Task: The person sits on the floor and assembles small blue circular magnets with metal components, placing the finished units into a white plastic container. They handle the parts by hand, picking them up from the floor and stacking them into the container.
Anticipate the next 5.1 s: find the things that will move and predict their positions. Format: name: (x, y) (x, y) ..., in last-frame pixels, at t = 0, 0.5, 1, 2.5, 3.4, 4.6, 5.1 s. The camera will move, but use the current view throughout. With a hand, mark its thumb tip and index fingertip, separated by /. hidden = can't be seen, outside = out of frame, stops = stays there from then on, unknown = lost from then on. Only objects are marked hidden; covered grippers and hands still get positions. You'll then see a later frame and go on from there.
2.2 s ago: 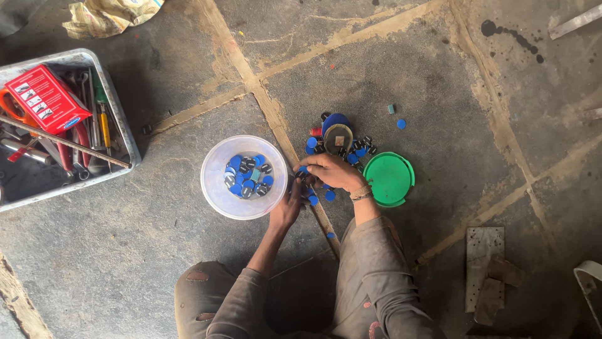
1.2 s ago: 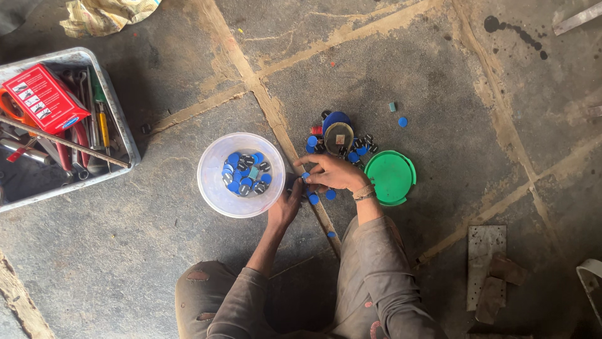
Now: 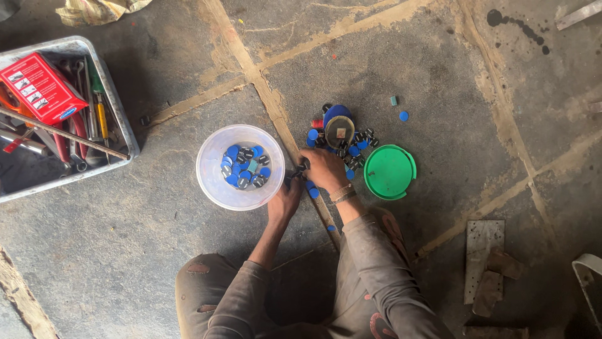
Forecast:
left hand: (297, 177)/(294, 175) (298, 173)/(298, 173) (300, 171)/(299, 174) (306, 176)/(304, 178) (296, 165)/(302, 170) (312, 173)/(309, 165) (311, 175)/(309, 171)
right hand: (304, 171)/(301, 160) (302, 173)/(307, 168) (305, 148)/(308, 144) (394, 321)/(388, 306) (299, 163)/(299, 162) (303, 144)/(300, 131) (334, 130)/(353, 102)

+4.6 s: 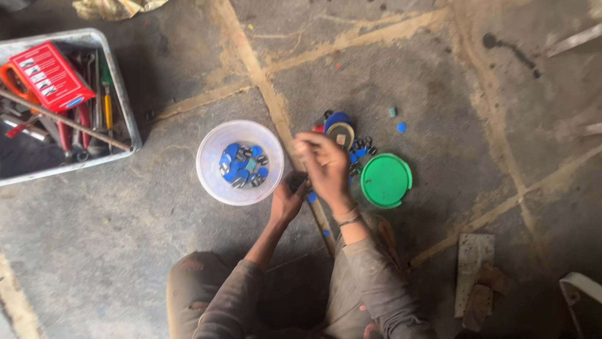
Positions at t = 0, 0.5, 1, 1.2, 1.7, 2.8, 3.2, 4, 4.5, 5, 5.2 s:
large round patch with labelled grey face and blue back: (340, 137) (340, 138) (337, 138) (323, 144) (310, 159) (310, 165) (310, 165) (310, 164) (306, 167) (311, 165) (309, 158)
translucent white plastic container: (240, 163) (240, 163) (240, 163) (240, 163) (239, 164) (231, 164) (231, 165) (231, 165) (230, 166) (229, 166) (224, 165)
left hand: (309, 179)/(307, 171) (309, 180)/(307, 176) (308, 176)/(304, 173) (307, 174)/(303, 169) (298, 173)/(302, 172) (296, 173)/(294, 165) (296, 173)/(294, 165) (305, 180)/(289, 154) (288, 173)/(296, 164) (295, 175)/(296, 162) (296, 173)/(298, 164)
right hand: (303, 148)/(300, 136) (333, 138)/(353, 112) (342, 132)/(343, 133) (335, 141)/(331, 141) (321, 154)/(317, 151) (316, 160)/(314, 157) (318, 163)/(315, 156) (316, 170)/(322, 168) (324, 166)/(319, 168) (318, 163)/(317, 158) (319, 158)/(317, 152)

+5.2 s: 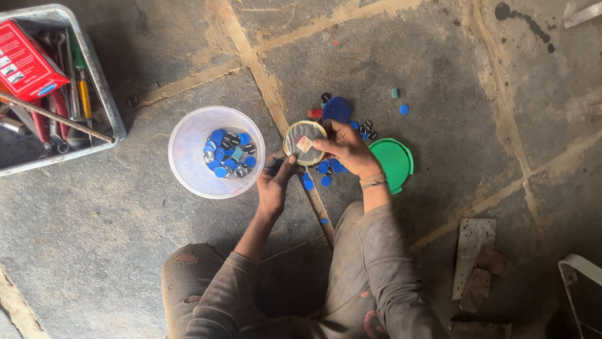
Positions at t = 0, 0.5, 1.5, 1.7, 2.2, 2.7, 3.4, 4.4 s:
large round patch with labelled grey face and blue back: (306, 143) (305, 142) (306, 149) (307, 147) (304, 136) (298, 157) (302, 158) (245, 149)
left hand: (292, 160)/(294, 150) (287, 159)/(288, 152) (290, 164)/(291, 155) (290, 163)/(292, 155) (285, 157)/(292, 153) (277, 157)/(290, 157) (284, 157)/(292, 162) (284, 162)/(285, 156)
right hand: (316, 143)/(314, 136) (319, 144)/(314, 146) (324, 147)/(317, 145) (325, 144)/(318, 144) (319, 130)/(315, 127) (313, 146)/(307, 147) (317, 144)/(308, 139) (272, 152)/(272, 129)

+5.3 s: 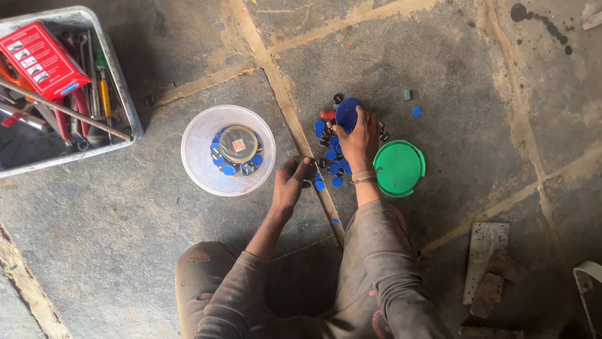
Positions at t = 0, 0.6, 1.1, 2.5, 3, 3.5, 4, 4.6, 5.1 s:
large round patch with blue back and labelled grey face: (349, 115) (366, 109) (313, 137) (308, 149) (310, 153) (311, 157) (304, 150) (306, 143) (306, 145)
left hand: (307, 159)/(312, 164) (306, 159)/(311, 161) (295, 153)/(301, 153) (295, 158)/(297, 153) (297, 161)/(301, 158) (298, 163)/(303, 160) (286, 155)/(295, 153) (287, 153)/(290, 144) (302, 162)/(282, 141)
right hand: (335, 126)/(359, 104) (368, 111)/(371, 120) (321, 132)/(315, 132) (317, 135)/(314, 137) (322, 137)/(317, 137) (322, 140)/(316, 140) (315, 144)/(309, 140) (322, 150)/(325, 149) (315, 139)/(310, 126)

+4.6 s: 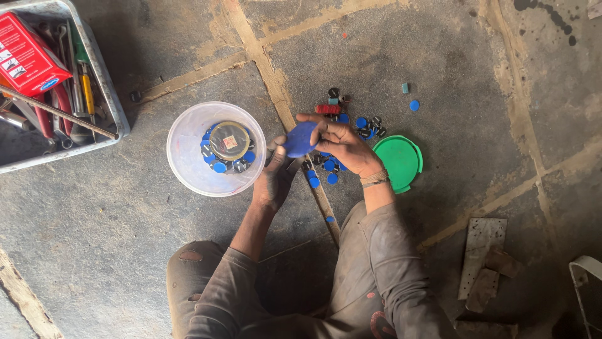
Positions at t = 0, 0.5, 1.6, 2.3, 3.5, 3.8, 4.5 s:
left hand: (281, 149)/(285, 139) (297, 158)/(276, 137) (294, 154)/(290, 141) (290, 151)/(285, 142) (294, 153)/(291, 147) (283, 148)/(285, 137) (300, 155)/(305, 153)
right hand: (317, 146)/(320, 145) (310, 135)/(305, 121) (305, 141)/(305, 129) (300, 145)/(303, 136) (297, 141)/(299, 130) (311, 140)/(313, 140) (313, 133)/(305, 124)

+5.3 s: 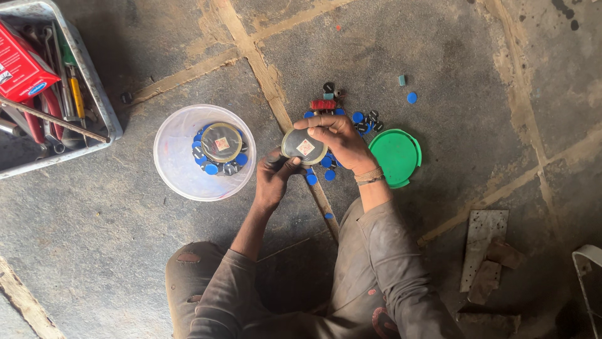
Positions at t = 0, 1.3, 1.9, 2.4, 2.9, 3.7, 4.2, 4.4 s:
large round patch with blue back and labelled grey face: (305, 146) (295, 146) (297, 119) (258, 137) (217, 156) stops
small metal fitting: hidden hidden hidden hidden (320, 114) (305, 121) (294, 141) (291, 143)
left hand: (298, 159)/(300, 154) (283, 147)/(288, 144) (268, 143)/(286, 146) (289, 151)/(296, 152) (297, 152)/(301, 152) (296, 149)/(298, 147) (293, 150)/(290, 140) (290, 149)/(286, 141)
right hand: (310, 132)/(300, 128) (304, 140)/(301, 138) (314, 122)/(309, 114) (305, 121)/(298, 111) (325, 120)/(325, 112) (310, 123)/(307, 115) (302, 142)/(299, 138) (302, 144)/(297, 137)

